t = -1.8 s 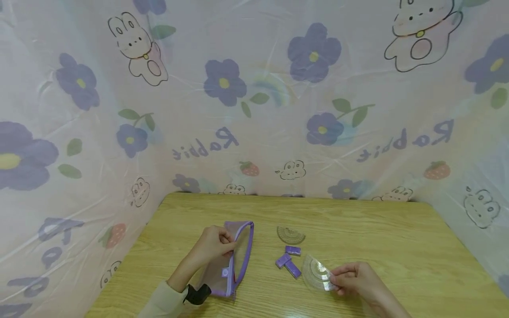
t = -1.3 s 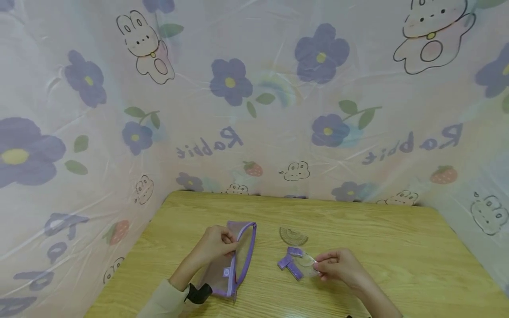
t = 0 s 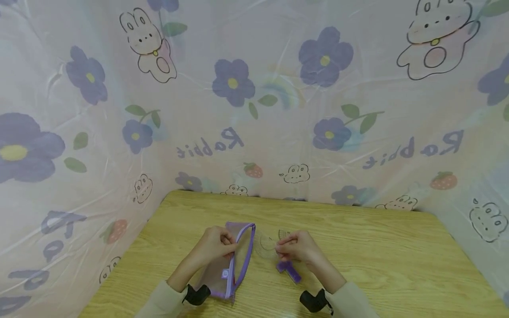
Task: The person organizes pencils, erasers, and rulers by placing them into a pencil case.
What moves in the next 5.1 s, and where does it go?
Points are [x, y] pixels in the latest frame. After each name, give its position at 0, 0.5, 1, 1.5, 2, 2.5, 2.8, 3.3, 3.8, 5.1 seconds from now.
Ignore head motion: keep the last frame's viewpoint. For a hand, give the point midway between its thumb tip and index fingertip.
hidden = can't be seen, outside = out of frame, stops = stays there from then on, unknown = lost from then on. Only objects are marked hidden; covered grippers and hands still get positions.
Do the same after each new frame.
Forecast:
clear plastic protractor: [269, 247] [264, 246] [260, 246] [253, 247] [248, 246] [245, 246] [244, 246] [244, 248] [242, 249] [241, 255]
right hand: [279, 249] [274, 247] [271, 247] [265, 247] [261, 248] [257, 248] [254, 249] [252, 251] [251, 254] [257, 247]

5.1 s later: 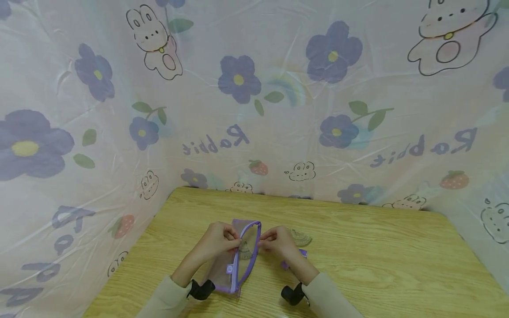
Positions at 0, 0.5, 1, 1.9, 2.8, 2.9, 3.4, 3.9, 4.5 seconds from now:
right hand: [262, 244] [268, 240] [276, 238] [289, 248] [298, 263] [299, 264] [304, 274] [304, 276] [302, 279]

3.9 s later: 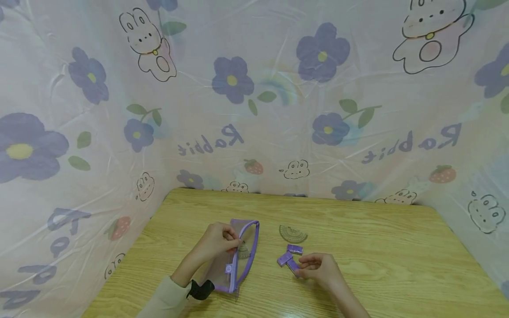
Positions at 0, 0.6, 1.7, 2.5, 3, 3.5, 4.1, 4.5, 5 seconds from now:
purple eraser: [294, 268] [294, 268] [295, 268] [296, 267] [294, 262] [290, 258] [284, 254] [277, 253] [263, 253]
right hand: [300, 270] [299, 273] [298, 275] [301, 274] [299, 270] [294, 264] [287, 261] [279, 259] [265, 259]

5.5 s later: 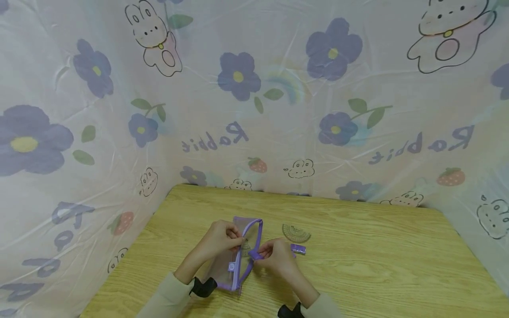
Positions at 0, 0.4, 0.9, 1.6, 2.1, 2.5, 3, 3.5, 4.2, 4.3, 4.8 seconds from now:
purple eraser: [256, 255] [251, 258] [246, 265] [244, 268] stops
right hand: [259, 263] [252, 265] [246, 266] [252, 258] [259, 255] [268, 254] [277, 256] [285, 258] [289, 262] stops

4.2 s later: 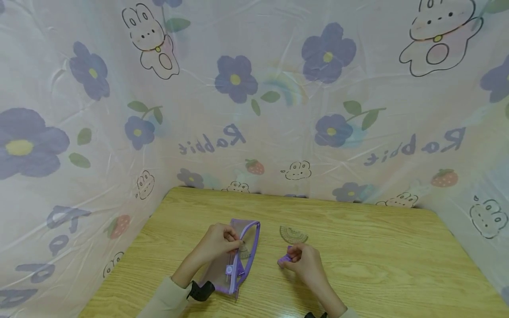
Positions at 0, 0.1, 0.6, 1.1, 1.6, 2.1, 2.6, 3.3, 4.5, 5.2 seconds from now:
purple eraser: [285, 260] [285, 260] [285, 260] [285, 260] [286, 259] [286, 259] [285, 260] [281, 259] [271, 252] [266, 249]
right hand: [287, 263] [287, 263] [289, 264] [289, 264] [287, 266] [286, 266] [286, 266] [282, 263] [272, 257] [266, 254]

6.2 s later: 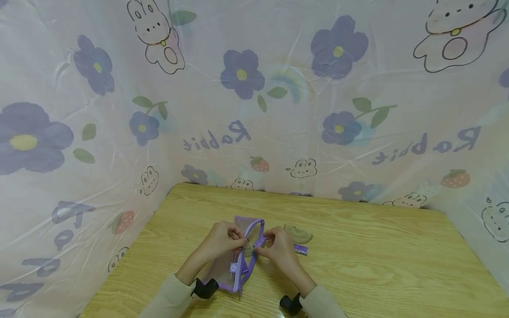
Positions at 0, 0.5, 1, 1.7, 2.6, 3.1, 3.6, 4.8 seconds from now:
purple eraser: [260, 242] [259, 255] [259, 255] [264, 252] [264, 253] [263, 249] [258, 247] [253, 248]
right hand: [261, 245] [258, 242] [263, 244] [264, 253] [265, 259] [263, 254] [260, 250] [260, 247]

